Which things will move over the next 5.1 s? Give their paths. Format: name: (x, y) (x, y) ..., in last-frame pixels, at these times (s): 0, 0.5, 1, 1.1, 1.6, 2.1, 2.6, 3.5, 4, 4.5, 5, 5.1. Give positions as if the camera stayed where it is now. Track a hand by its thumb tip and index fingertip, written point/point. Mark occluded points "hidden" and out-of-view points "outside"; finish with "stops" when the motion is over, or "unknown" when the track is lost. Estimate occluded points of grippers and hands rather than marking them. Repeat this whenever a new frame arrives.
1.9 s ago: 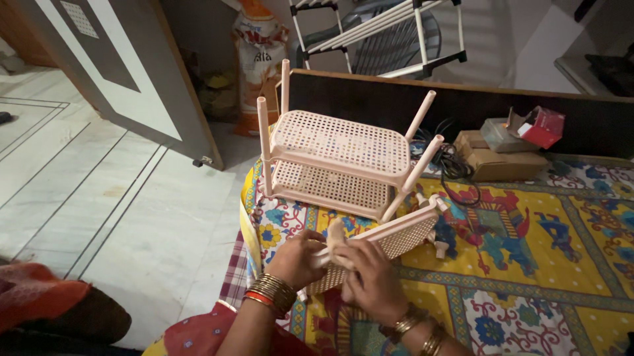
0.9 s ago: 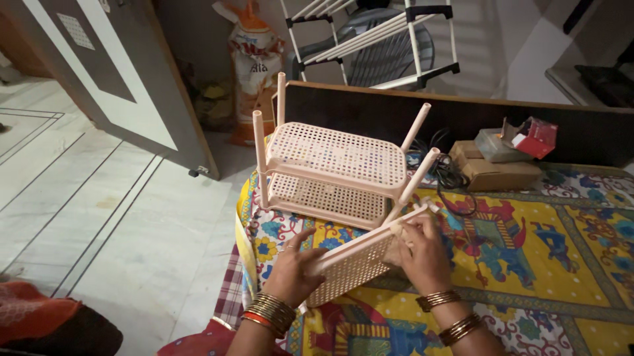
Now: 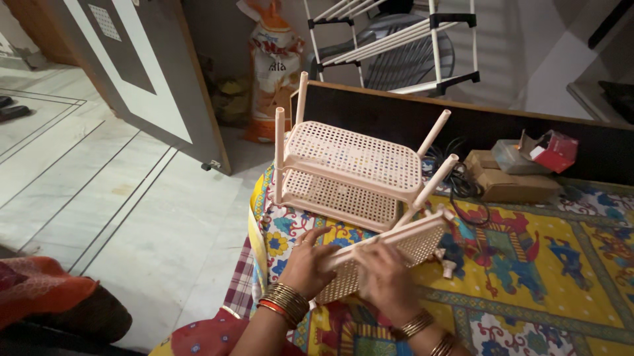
pink perforated plastic tray: (378, 255) (376, 258) (380, 256) (380, 256) (377, 255) (383, 253) (371, 257) (401, 243) (404, 238) (431, 237) (437, 230) (440, 229)
beige wiping cloth: (363, 269) (402, 258) (360, 277) (362, 279) (426, 243) (333, 282) (397, 248) (366, 258) (443, 244) (470, 243) (471, 236) (468, 235)
left hand: (334, 275)/(339, 248) (332, 276)/(339, 251) (334, 277)/(340, 252) (334, 278)/(340, 252) (334, 278)/(338, 251) (335, 272)/(329, 248) (333, 274)/(327, 248) (360, 246)/(350, 218) (405, 207)/(416, 193) (404, 212)/(402, 229) (388, 205)/(410, 223) (390, 201)/(407, 222)
right hand: (363, 266)/(354, 253) (412, 246)/(402, 235) (361, 272)/(355, 257) (364, 270)/(356, 257) (435, 230)/(427, 220) (337, 282)/(324, 266) (403, 239)/(398, 226) (379, 246)/(372, 217) (450, 233)/(455, 213) (472, 239)/(471, 208) (469, 239)/(473, 212) (458, 239)/(464, 216)

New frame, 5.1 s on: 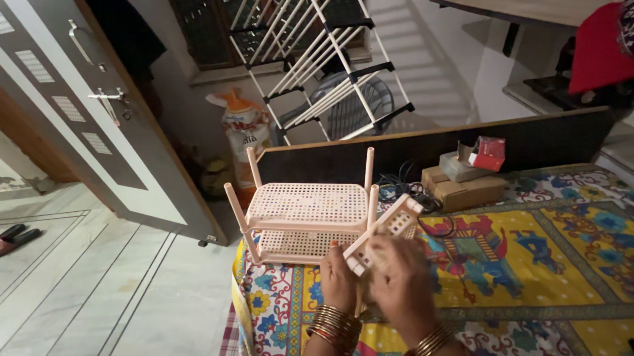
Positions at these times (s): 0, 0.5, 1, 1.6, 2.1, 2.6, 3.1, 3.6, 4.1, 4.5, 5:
pink perforated plastic tray: (381, 255) (371, 269) (367, 272) (372, 270) (378, 274) (380, 279) (395, 264) (375, 275) (375, 272) (336, 289) (344, 293)
beige wiping cloth: (379, 257) (404, 249) (380, 268) (359, 265) (384, 232) (382, 246) (417, 266) (402, 247) (442, 257) (401, 285) (357, 290)
left hand: (332, 242)/(354, 256) (318, 238)/(333, 248) (316, 236)/(334, 249) (316, 238)/(334, 255) (329, 236)/(346, 260) (332, 239)/(349, 267) (337, 239)/(357, 259) (327, 242)/(342, 270) (283, 293)/(272, 286) (242, 292)/(257, 291) (263, 297)/(274, 292)
right hand: (374, 262)/(371, 243) (402, 237)/(399, 221) (391, 251)/(376, 229) (371, 265)/(355, 241) (386, 242)/(379, 218) (396, 235)/(379, 227) (370, 259)/(352, 239) (416, 233)/(406, 221) (463, 220)/(457, 214) (418, 248)/(413, 245) (326, 308)/(309, 272)

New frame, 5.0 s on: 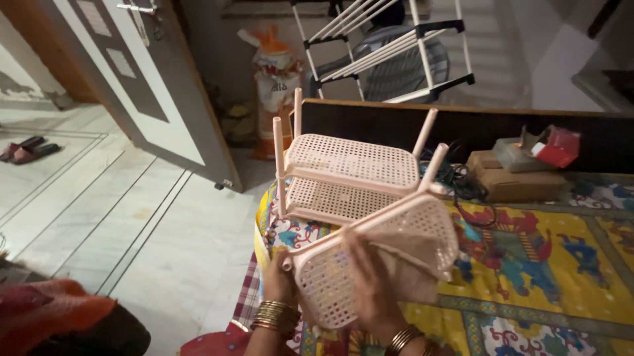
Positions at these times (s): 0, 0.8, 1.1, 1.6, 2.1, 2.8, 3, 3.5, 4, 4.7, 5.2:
pink perforated plastic tray: (369, 262) (375, 281) (378, 280) (373, 284) (371, 292) (383, 291) (385, 289) (388, 289) (381, 289) (391, 290) (370, 274)
beige wiping cloth: (401, 265) (431, 253) (381, 264) (425, 261) (438, 263) (369, 265) (372, 267) (369, 267) (413, 279) (383, 279) (435, 263)
left hand: (283, 251)/(294, 248) (301, 254)/(306, 253) (300, 251)/(312, 261) (301, 253)/(308, 268) (297, 252)/(306, 259) (307, 253)/(318, 263) (310, 253)/(324, 259) (317, 251)/(338, 255) (312, 250)/(327, 268) (322, 256)/(328, 276) (289, 249)/(298, 254)
right hand: (361, 277)/(350, 237) (399, 252)/(387, 240) (356, 276)/(336, 256) (429, 244)/(418, 232) (389, 248)/(387, 234) (342, 277)/(327, 247) (329, 289)/(317, 256) (342, 282)/(336, 269) (414, 241)/(414, 237) (370, 255)/(371, 262) (450, 228)/(455, 246)

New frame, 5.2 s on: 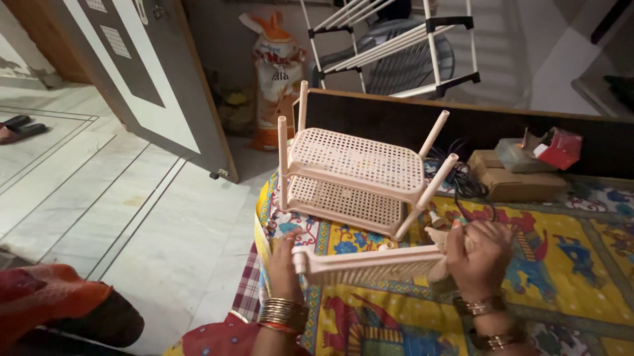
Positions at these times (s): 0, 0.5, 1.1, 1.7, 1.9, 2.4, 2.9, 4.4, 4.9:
pink perforated plastic tray: (374, 267) (369, 276) (373, 284) (373, 281) (374, 281) (381, 279) stops
beige wiping cloth: (440, 257) (432, 300) (392, 293) (369, 279) (344, 282) (359, 266) (300, 249) (327, 283) (342, 245)
left hand: (292, 240)/(300, 244) (312, 272)/(318, 262) (302, 253)/(303, 268) (291, 255)/(293, 272) (288, 258)/(295, 272) (316, 270)/(310, 269) (318, 267)/(312, 263) (314, 269)/(312, 259) (312, 270)/(313, 262)
right hand: (457, 224)/(461, 241) (452, 225)/(448, 245) (387, 274)/(414, 251) (360, 268)/(370, 240) (331, 279)/(323, 257) (357, 272)/(350, 250) (301, 249)/(299, 238) (329, 265)/(323, 256) (333, 265)/(331, 238)

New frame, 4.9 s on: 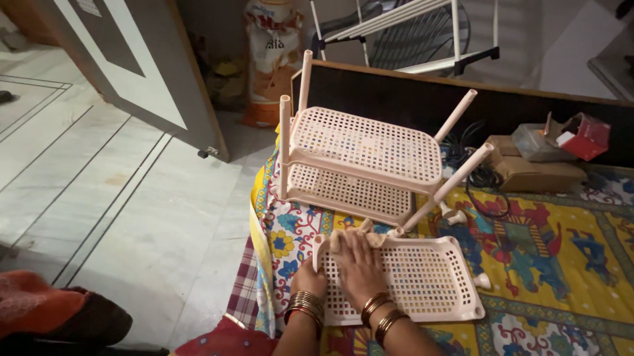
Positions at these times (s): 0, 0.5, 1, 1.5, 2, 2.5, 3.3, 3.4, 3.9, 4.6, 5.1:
pink perforated plastic tray: (396, 280) (394, 281) (395, 280) (393, 281) (389, 279) (392, 280) (359, 275) (360, 275) (359, 276) (359, 281) (360, 282)
beige wiping cloth: (355, 242) (437, 251) (430, 248) (397, 258) (422, 249) (377, 262) (434, 274) (433, 269) (430, 251) (437, 245) (432, 244)
left hand: (321, 269)/(320, 259) (322, 268)/(320, 258) (322, 268)/(321, 260) (319, 268)/(319, 260) (319, 267)/(317, 258) (319, 267)/(316, 258) (397, 303)/(369, 257) (397, 311)/(368, 257) (397, 314)/(369, 256) (397, 325)/(368, 259) (398, 323)/(369, 258)
right hand: (344, 264)/(342, 234) (429, 265)/(441, 239) (424, 253)/(425, 232) (401, 259)/(394, 234) (432, 257)/(421, 234) (385, 280)/(372, 256) (433, 263)/(435, 242) (427, 259)/(432, 239) (420, 243)/(423, 244) (413, 249)/(417, 251) (419, 255)/(411, 253)

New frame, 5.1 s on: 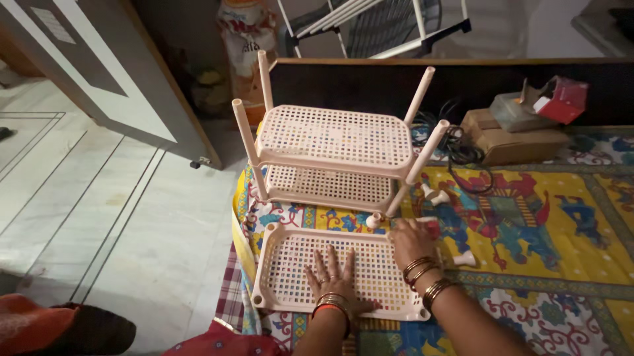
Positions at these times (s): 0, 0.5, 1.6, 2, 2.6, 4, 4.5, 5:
beige wiping cloth: (411, 227) (401, 225) (398, 224) (407, 225) (409, 307) (429, 297) (420, 269) (435, 244)
right hand: (399, 240)/(392, 239) (389, 237)/(385, 238) (380, 235)/(379, 232) (395, 236)/(391, 233) (393, 283)/(393, 285) (418, 261)/(427, 261) (411, 241)/(421, 243) (407, 240)/(412, 240)

